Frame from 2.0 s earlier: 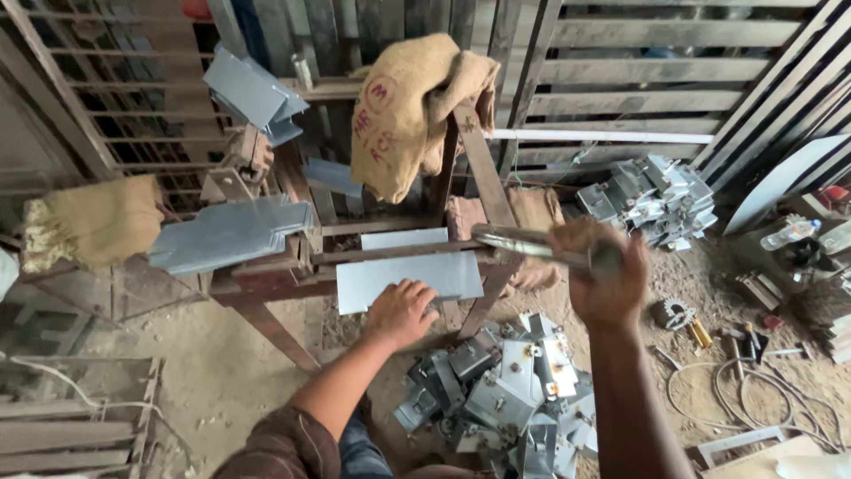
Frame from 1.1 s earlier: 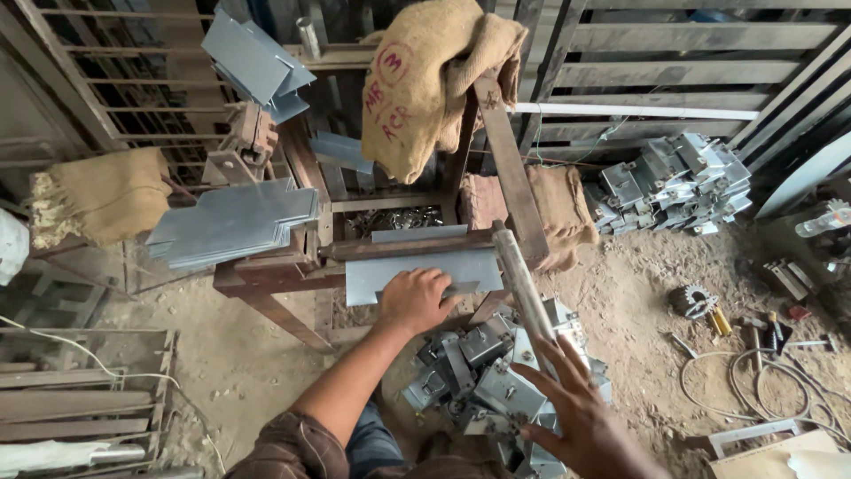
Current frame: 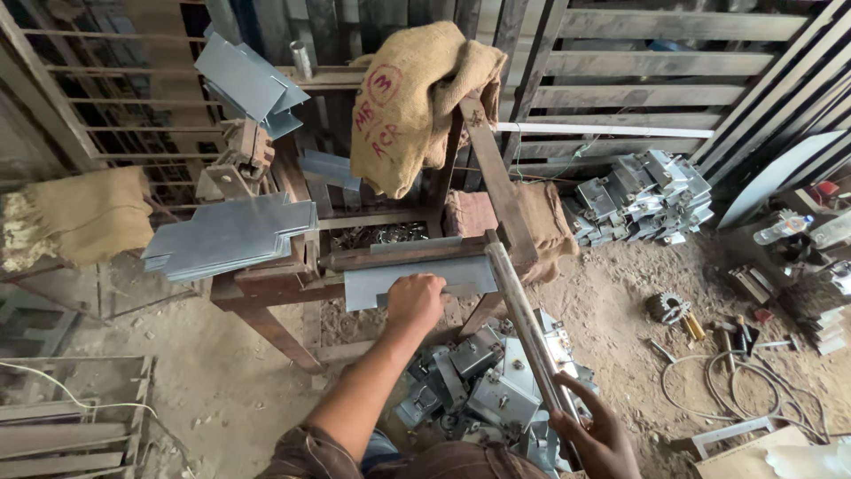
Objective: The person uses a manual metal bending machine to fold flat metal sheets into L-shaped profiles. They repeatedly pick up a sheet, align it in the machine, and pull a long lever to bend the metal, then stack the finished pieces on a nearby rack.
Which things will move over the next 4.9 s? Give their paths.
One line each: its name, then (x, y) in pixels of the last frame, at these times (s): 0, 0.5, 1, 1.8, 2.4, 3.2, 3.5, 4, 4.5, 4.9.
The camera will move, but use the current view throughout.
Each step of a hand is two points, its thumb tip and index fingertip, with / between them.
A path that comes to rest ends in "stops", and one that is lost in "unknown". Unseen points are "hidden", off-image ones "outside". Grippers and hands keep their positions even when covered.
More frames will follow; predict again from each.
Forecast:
long steel pipe lever: (529, 333) (565, 331) (568, 166) (526, 136) stops
notched grey metal sheet: (419, 273) (420, 268) (442, 247) (429, 258) (470, 266) (440, 280) (440, 277) (448, 281) (464, 296) (406, 224)
left hand: (453, 297)/(442, 291) (457, 288)/(441, 279) (469, 233)/(447, 227) (466, 240)/(441, 238) (426, 246)/(420, 223) (419, 332)/(426, 332) (421, 324)/(430, 325) (431, 317)/(438, 325) (443, 359)/(459, 357) (398, 364)/(406, 361)
right hand: (558, 407)/(561, 377) (639, 359)/(596, 333) (629, 187)/(596, 166) (485, 270)/(495, 258) (480, 321)/(457, 304) (479, 345)/(478, 333) (495, 351)/(494, 344) (516, 337)/(481, 339) (517, 311)/(454, 307) (448, 261)/(417, 260)

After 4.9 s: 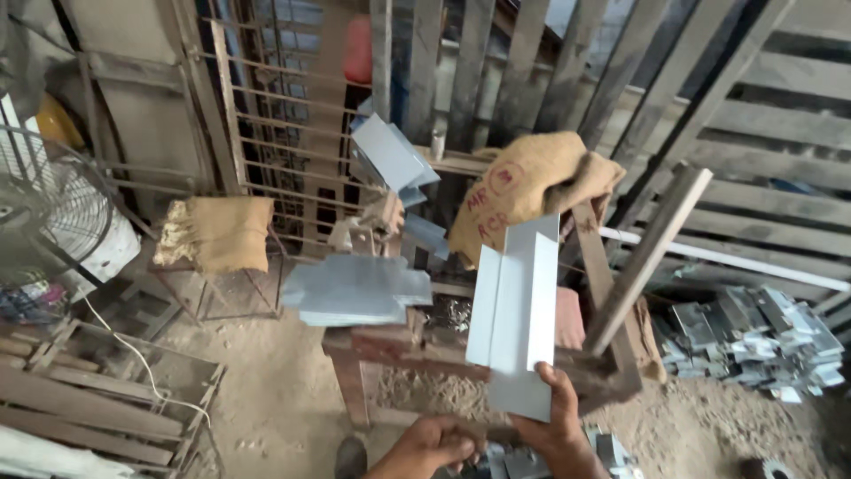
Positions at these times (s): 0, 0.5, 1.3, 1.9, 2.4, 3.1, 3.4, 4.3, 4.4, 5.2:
notched grey metal sheet: (519, 313) (416, 127) (399, 151) (399, 157) (398, 133) stops
notched grey metal sheet: (356, 286) (356, 286) (356, 286) (356, 286) (366, 274) (372, 287) (372, 285) (372, 281) (372, 279) (371, 265)
left hand: (469, 444)/(476, 443) (365, 346)/(372, 342) (348, 303)/(352, 301) (327, 281)/(329, 278) (310, 295)/(304, 273) (312, 297)/(311, 289) (310, 286)/(312, 283) (315, 310)/(305, 270) (316, 307)/(303, 264) (311, 281)/(294, 258)
right hand: (545, 357)/(511, 346) (430, 174)/(444, 133) (408, 175)/(422, 139) (406, 181)/(426, 148) (436, 291)/(447, 268) (435, 305)/(441, 287) (436, 305)/(443, 284) (435, 300)/(449, 281) (435, 299)/(450, 281) (444, 286)/(454, 278)

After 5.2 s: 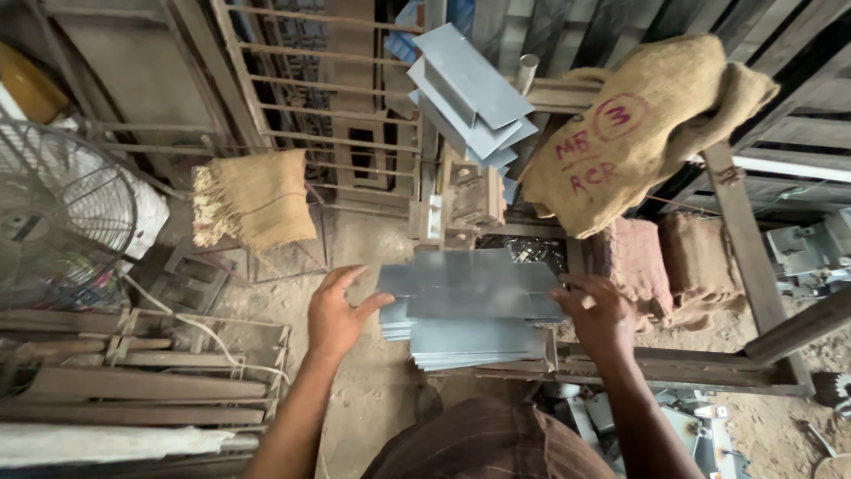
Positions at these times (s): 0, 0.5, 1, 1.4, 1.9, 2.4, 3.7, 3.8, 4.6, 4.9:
notched grey metal sheet: (468, 285) (477, 291) (573, 307) (672, 422) (649, 449) (664, 442) (644, 398) (644, 399) (626, 385) (615, 388)
left hand: (390, 300)/(362, 270) (386, 294)/(391, 296) (466, 341)/(473, 331) (585, 463)/(587, 447) (579, 441)/(580, 430) (602, 439)/(599, 427) (579, 380)/(573, 372) (580, 381)/(572, 370) (558, 366)/(558, 363) (549, 368)/(549, 370)
right hand: (554, 294)/(564, 281) (561, 292)/(561, 303) (729, 357)/(676, 335) (743, 438)/(701, 410) (707, 447)/(673, 432) (734, 438)/(703, 424) (710, 414)/(689, 421) (709, 415)/(689, 421) (639, 448)/(654, 416) (651, 427)/(630, 423)

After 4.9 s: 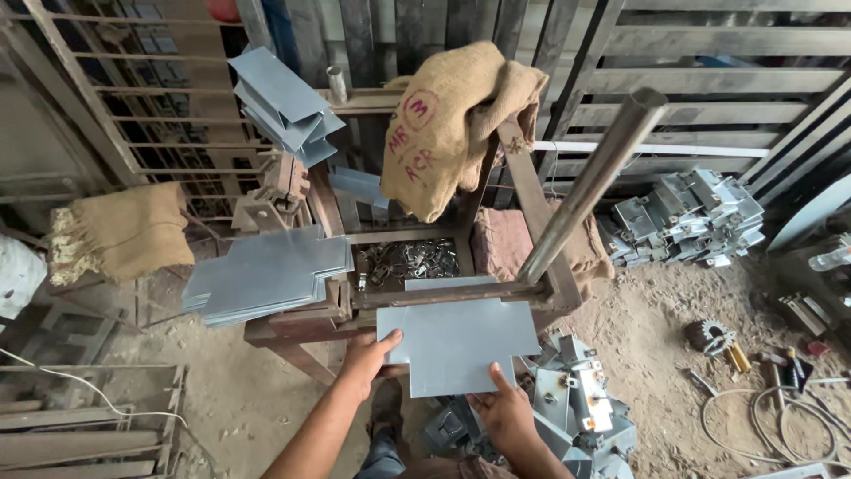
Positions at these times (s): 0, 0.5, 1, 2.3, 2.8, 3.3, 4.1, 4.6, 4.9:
long steel pipe lever: (592, 184) (592, 184) (592, 184) (592, 184) (592, 184) (592, 184) (592, 184) (592, 184) (637, 274)
left hand: (397, 333)/(403, 337) (398, 335)/(402, 338) (402, 338)/(406, 338) (396, 328)/(398, 324) (397, 327)/(399, 324) (397, 327)/(400, 325) (396, 328)/(399, 324) (389, 339)/(392, 337) (443, 412)/(413, 375)
right hand: (498, 368)/(487, 371) (522, 347)/(514, 349) (518, 326)/(514, 324) (506, 310)/(507, 314) (508, 310)/(510, 314) (508, 309)/(509, 315) (508, 307)/(516, 312) (604, 282)/(598, 294) outside/(722, 217)

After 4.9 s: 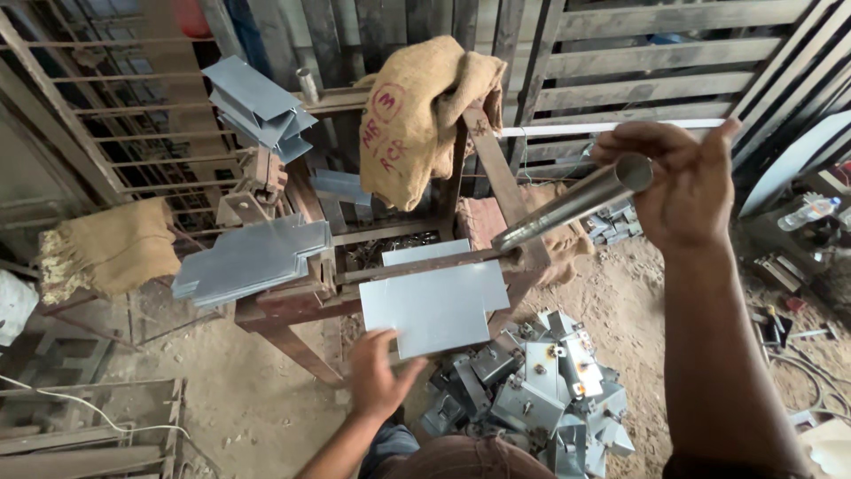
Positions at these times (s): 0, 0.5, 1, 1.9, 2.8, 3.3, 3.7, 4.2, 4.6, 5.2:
long steel pipe lever: (574, 204) (588, 230) (577, 305) (532, 280) (526, 323) (523, 329) (522, 322) stops
notched grey metal sheet: (433, 299) (433, 285) (433, 288) (426, 284) (426, 285) (426, 287) (424, 285) stops
left hand: (424, 359)/(395, 330) (453, 339)/(461, 288) (436, 327)/(459, 287) (428, 326)/(451, 284) (431, 322)/(449, 289) (428, 323)/(446, 290) (428, 321)/(446, 289) (428, 323)/(444, 287) (425, 315)/(443, 285) (435, 309)/(452, 282)
right hand: (735, 121)/(633, 139) (673, 180)/(639, 204) (682, 361)/(634, 367) (542, 366)/(528, 316) (534, 411)/(551, 357) (523, 415)/(543, 362) (525, 411)/(548, 353) (522, 411)/(547, 356) (521, 408)/(545, 354) (528, 399)/(551, 352)

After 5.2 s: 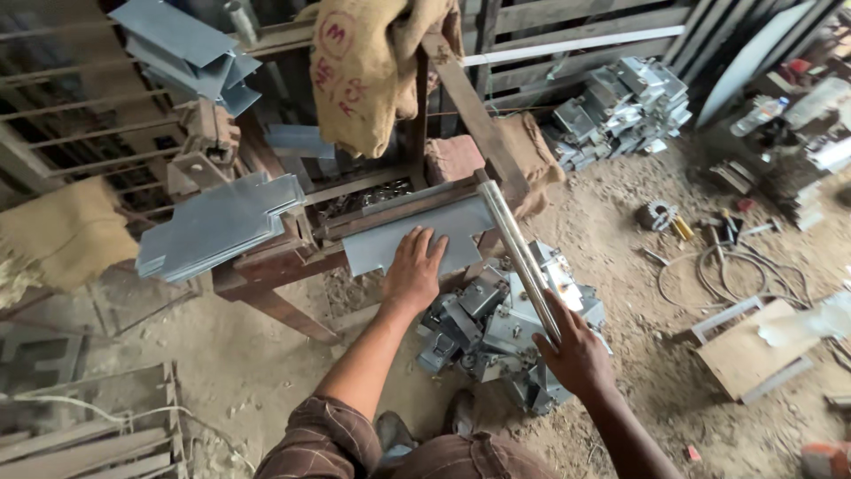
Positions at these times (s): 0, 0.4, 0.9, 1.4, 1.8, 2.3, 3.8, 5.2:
long steel pipe lever: (521, 261) (525, 263) (522, 268) (519, 268) (518, 260) (513, 258) (508, 257) (568, 201)
notched grey metal sheet: (418, 237) (417, 240) (415, 241) (410, 252) (410, 244) (410, 240) (408, 240) (417, 231)
left hand: (430, 265)/(443, 236) (438, 276)/(445, 238) (448, 282)/(441, 237) (440, 292)/(428, 245) (443, 289)/(432, 242) (440, 288)/(437, 241) (433, 287)/(432, 236) (441, 253)/(437, 226)
right hand: (534, 337)/(552, 289) (539, 335)/(555, 293) (537, 343)/(555, 297) (527, 375)/(520, 333) (525, 366)/(520, 327) (523, 356)/(520, 327) (519, 354)/(516, 327) (607, 186)/(610, 179)

